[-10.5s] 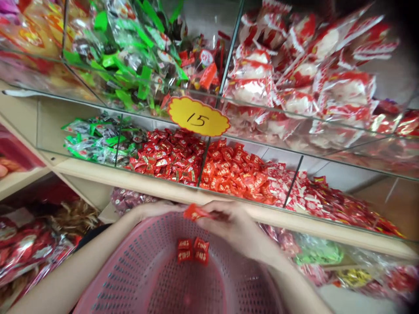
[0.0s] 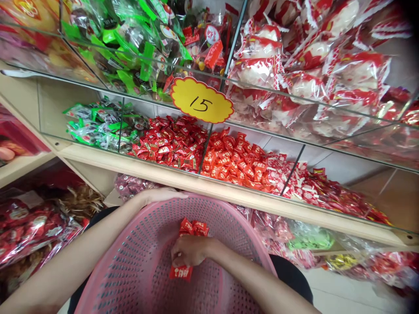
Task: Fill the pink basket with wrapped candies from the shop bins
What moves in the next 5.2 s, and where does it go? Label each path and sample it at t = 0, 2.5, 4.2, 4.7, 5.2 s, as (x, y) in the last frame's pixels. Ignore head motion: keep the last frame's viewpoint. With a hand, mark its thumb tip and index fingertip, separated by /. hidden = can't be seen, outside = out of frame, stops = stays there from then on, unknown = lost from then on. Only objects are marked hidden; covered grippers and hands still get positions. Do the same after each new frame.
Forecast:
red wrapped candy: (181, 272) (184, 260) stops
right hand: (177, 265)/(177, 267) (251, 175)/(257, 176) (201, 229)/(202, 222) (196, 230)/(198, 222) (185, 235)/(189, 228)

